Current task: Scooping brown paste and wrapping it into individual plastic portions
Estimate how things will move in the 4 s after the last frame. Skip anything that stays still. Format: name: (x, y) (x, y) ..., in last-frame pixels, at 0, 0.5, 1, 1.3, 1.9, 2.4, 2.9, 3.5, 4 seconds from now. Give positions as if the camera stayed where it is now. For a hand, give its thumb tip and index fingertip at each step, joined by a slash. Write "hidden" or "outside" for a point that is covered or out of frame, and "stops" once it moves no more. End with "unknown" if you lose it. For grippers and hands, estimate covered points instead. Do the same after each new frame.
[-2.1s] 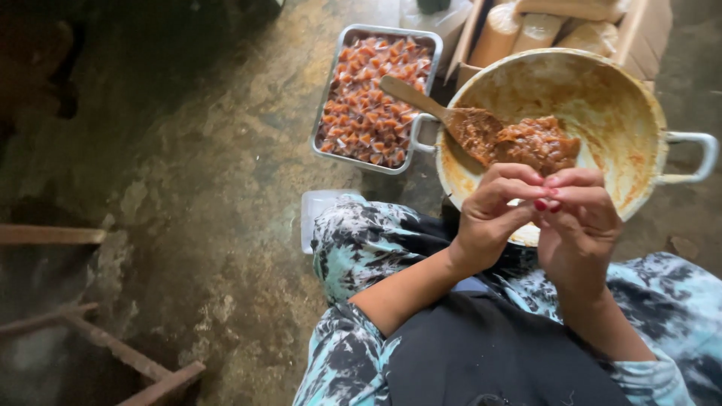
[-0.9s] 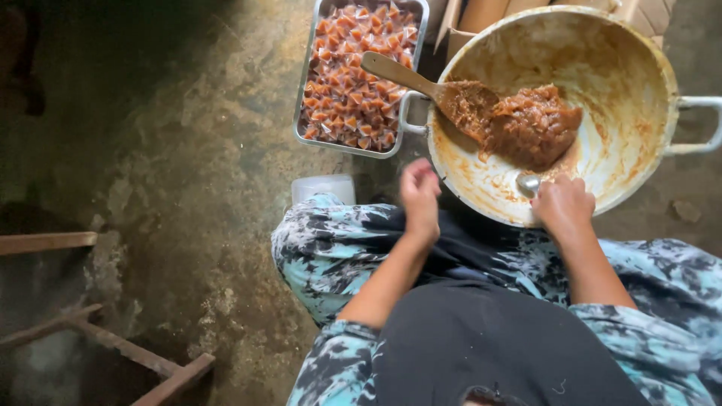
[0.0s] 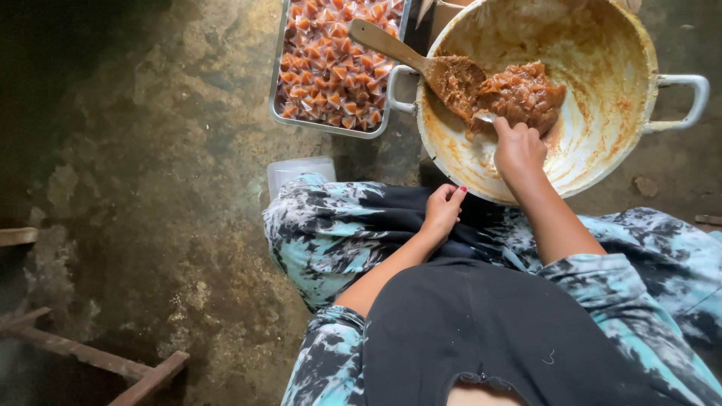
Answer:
metal spoon: (493, 121) (493, 131) (495, 131) (492, 133) (487, 134) (496, 136) (492, 134) (492, 136) (500, 145)
right hand: (507, 140)/(499, 130) (510, 150)/(496, 135) (512, 151)/(499, 139) (508, 152)/(494, 139) (504, 151)/(490, 139) (513, 152)/(500, 139) (508, 148)/(496, 141) (510, 150)/(495, 140) (514, 156)/(500, 145)

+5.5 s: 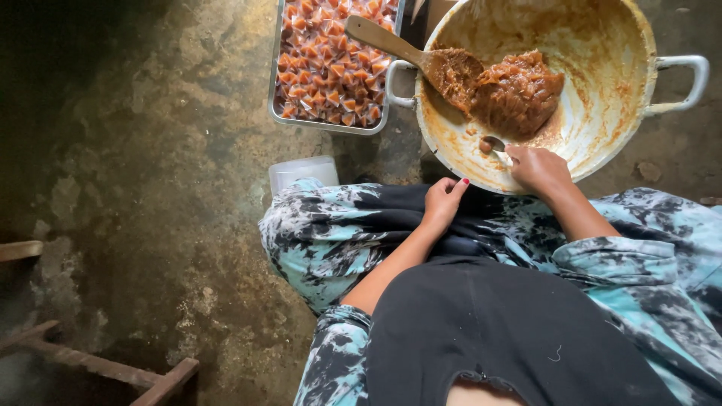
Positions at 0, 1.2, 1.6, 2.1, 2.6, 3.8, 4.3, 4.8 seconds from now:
metal spoon: (503, 156) (562, 135) (556, 135) (554, 140) (571, 150) (541, 159) (545, 167) (555, 173)
clear plastic wrapper for paste: hidden hidden hidden hidden (469, 207) hidden (399, 235) (512, 167)
left hand: (466, 179)/(462, 187) (459, 248)/(462, 240) (457, 252)/(466, 241) (435, 260)/(454, 244) (464, 196)/(452, 191) (325, 291)/(324, 243) (397, 242)/(402, 225) (509, 195)/(497, 141)
right hand: (514, 155)/(505, 152) (572, 149)/(563, 129) (568, 151)/(557, 133) (565, 154)/(553, 137) (581, 176)/(569, 148) (544, 185)/(549, 154) (558, 195)/(556, 164) (561, 203)/(559, 171)

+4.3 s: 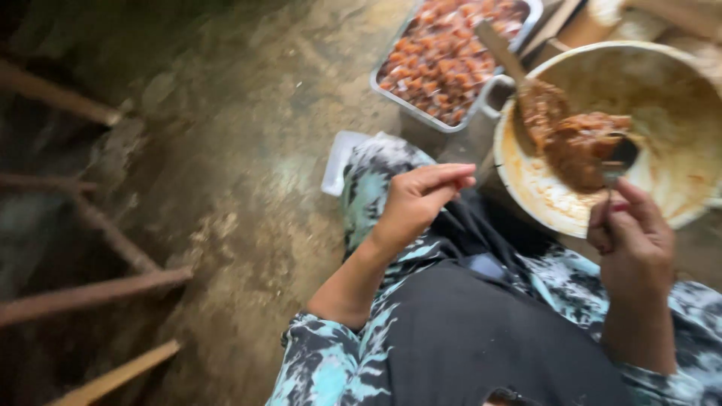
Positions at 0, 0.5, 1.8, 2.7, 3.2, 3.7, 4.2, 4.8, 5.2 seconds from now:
metal spoon: (611, 178) (621, 185) (639, 186) (600, 231) stops
clear plastic wrapper for paste: (465, 180) (587, 158) (574, 158) (554, 195) (550, 179) (552, 194) (575, 188) (584, 183) (597, 219)
left hand: (458, 187)/(473, 171) (575, 181)/(583, 132) (560, 175)/(556, 126) (532, 197)/(546, 156) (533, 171)/(542, 157) (540, 179)/(543, 179) (559, 200)/(574, 169) (579, 196)/(590, 172) (586, 219)/(597, 206)
right hand: (611, 213)/(622, 182) (613, 217)/(623, 188) (629, 210)/(645, 191) (595, 184)/(576, 173) (571, 203)/(569, 184) (565, 204)/(569, 184) (591, 205)/(595, 169) (600, 203)/(612, 198) (625, 202)/(626, 202)

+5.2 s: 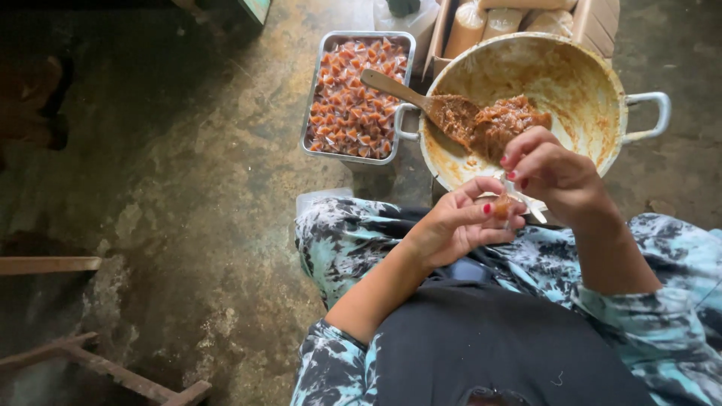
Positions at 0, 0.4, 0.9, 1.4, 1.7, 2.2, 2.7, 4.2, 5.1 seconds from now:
clear plastic wrapper for paste: (503, 205) (503, 196) (511, 198) (508, 198) (510, 202) (505, 198) (509, 192) (506, 181) (515, 183)
left hand: (493, 210)/(501, 193) (497, 208)/(506, 180) (502, 203)/(508, 187) (498, 197)/(508, 183) (510, 204)/(513, 184) (494, 183)/(504, 164) (497, 179)/(502, 176) (493, 178)/(497, 164) (494, 179)/(493, 154)
right hand: (517, 183)/(516, 184) (532, 218)/(537, 198) (534, 197)/(533, 168) (528, 195)/(483, 155) (521, 197)/(489, 147) (513, 195)/(517, 188) (526, 174)/(517, 183) (519, 185)/(521, 173) (538, 180)/(517, 164)

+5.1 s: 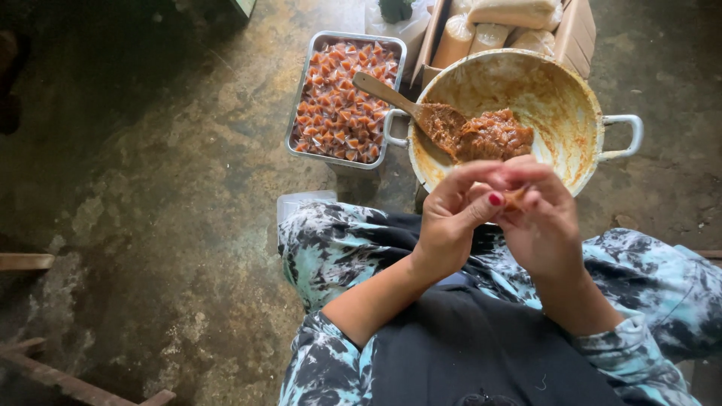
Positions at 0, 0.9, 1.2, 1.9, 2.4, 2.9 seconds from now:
clear plastic wrapper for paste: (513, 198) (509, 189) (509, 192) (495, 163) (499, 175) (504, 177)
left hand: (494, 194)/(493, 168) (510, 208)/(506, 188) (506, 203)/(503, 185) (481, 170)/(487, 159) (485, 178)/(489, 169) (485, 178)/(488, 157)
right hand: (536, 196)/(515, 180) (526, 202)/(520, 197) (524, 199)/(518, 196) (512, 178)/(510, 159) (512, 168)/(511, 172) (522, 164)/(519, 174)

